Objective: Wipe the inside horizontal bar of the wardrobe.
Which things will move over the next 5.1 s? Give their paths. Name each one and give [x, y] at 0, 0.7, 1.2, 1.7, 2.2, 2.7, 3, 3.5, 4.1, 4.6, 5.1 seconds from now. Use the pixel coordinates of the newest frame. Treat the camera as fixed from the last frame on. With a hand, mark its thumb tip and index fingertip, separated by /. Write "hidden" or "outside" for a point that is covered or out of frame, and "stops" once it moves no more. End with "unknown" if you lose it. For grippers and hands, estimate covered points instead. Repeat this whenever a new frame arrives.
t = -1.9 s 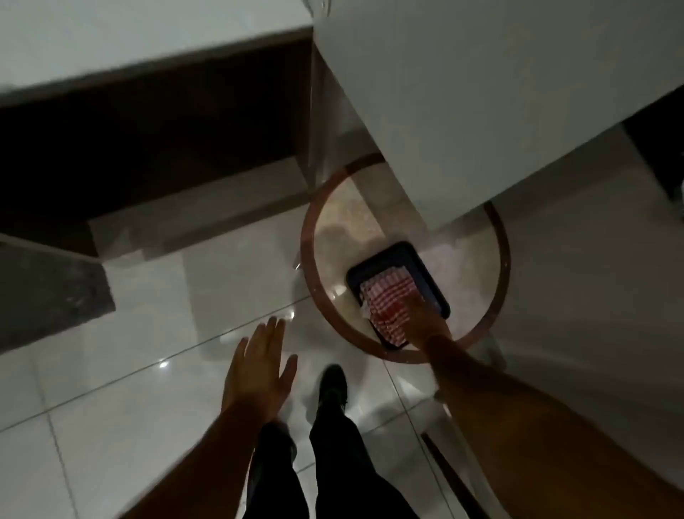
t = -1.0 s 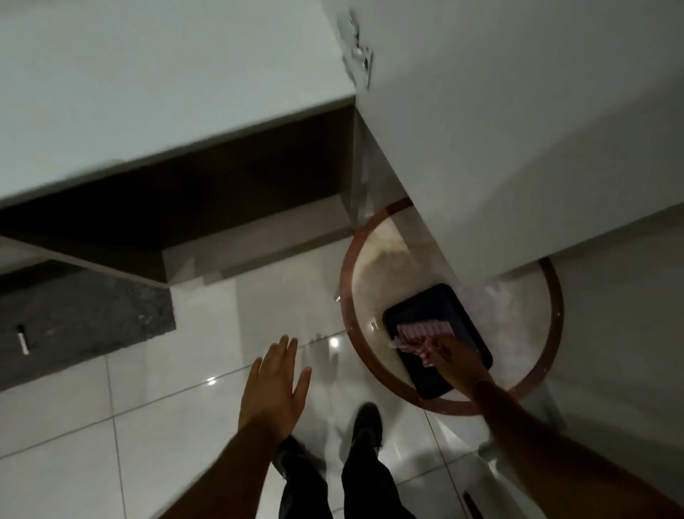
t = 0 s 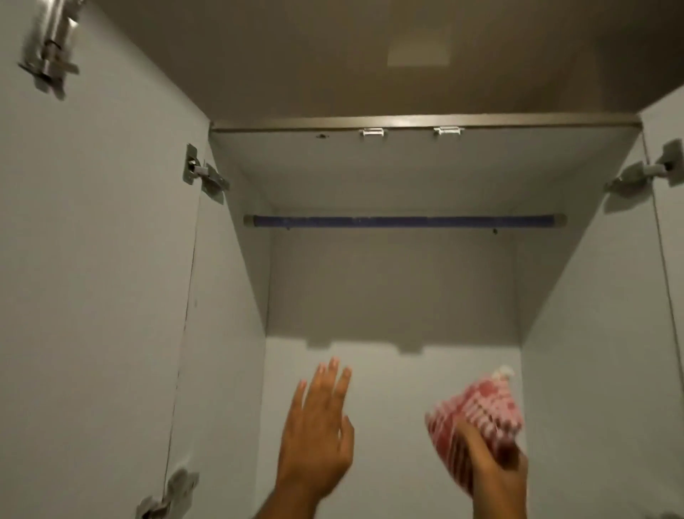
red and white checkered rag: [476, 423] [362, 217] [325, 234] [279, 226] [363, 231] [509, 229] [516, 224] [524, 219] [474, 306] [433, 467] outside
left hand: [346, 420]/[349, 365] [279, 250]/[261, 211] [269, 242]/[253, 206] [264, 232]/[250, 204] [307, 241]/[303, 206] [319, 241]/[314, 216] [319, 241]/[315, 216] [322, 244]/[311, 212] [336, 309]/[338, 275] outside/[354, 471] outside
right hand: [440, 436]/[444, 419] [351, 251]/[362, 243] [314, 227]/[315, 209] [258, 236]/[264, 220] [358, 226]/[362, 210] [497, 230]/[515, 219] [513, 228]/[527, 220] [528, 243]/[529, 212] [499, 280]/[473, 282] [449, 433]/[420, 445] outside

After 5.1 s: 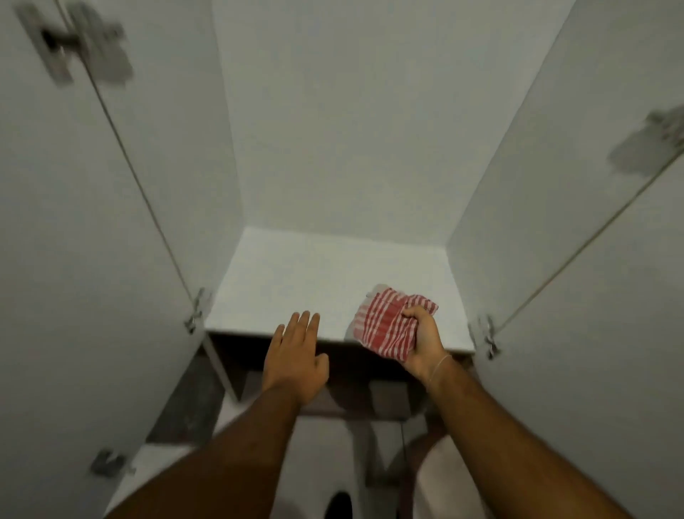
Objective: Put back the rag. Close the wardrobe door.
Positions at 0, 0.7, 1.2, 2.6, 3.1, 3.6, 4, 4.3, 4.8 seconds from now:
red and white checkered rag: [391, 322] outside outside hidden hidden hidden hidden hidden hidden
wardrobe door with keyhole lock: [604, 353] [604, 353] [604, 353] [604, 353] outside outside outside outside hidden
left hand: [322, 351]/[314, 311] outside outside unknown
right hand: [402, 315]/[389, 312] outside outside unknown

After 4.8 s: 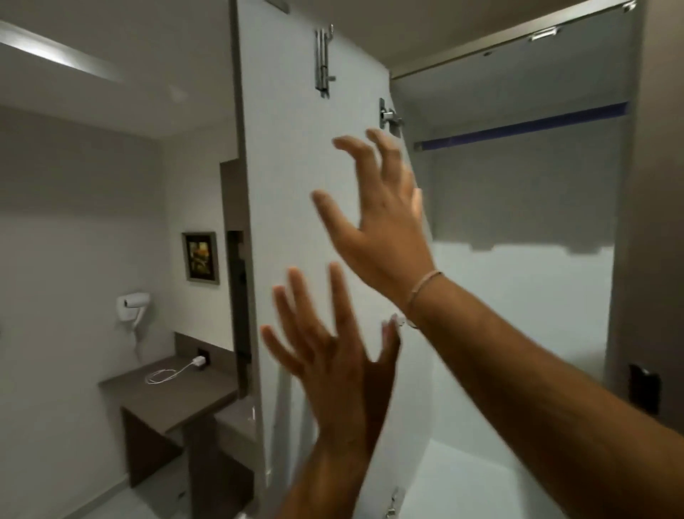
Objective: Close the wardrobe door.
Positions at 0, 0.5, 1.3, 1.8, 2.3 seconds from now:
wardrobe door with keyhole lock: [652, 278] [652, 278] [652, 278] outside outside
wardrobe door with inner slide bolt: [315, 268] [323, 283] [455, 271] stops
left hand: [401, 320]/[317, 269] [290, 324]/[250, 294] [537, 339]/[541, 348] [601, 352]/[571, 315] [565, 363]/[559, 302]
right hand: [318, 195]/[335, 144] [234, 212]/[240, 142] [549, 204]/[573, 144] [574, 210]/[623, 152] [585, 229]/[602, 179]

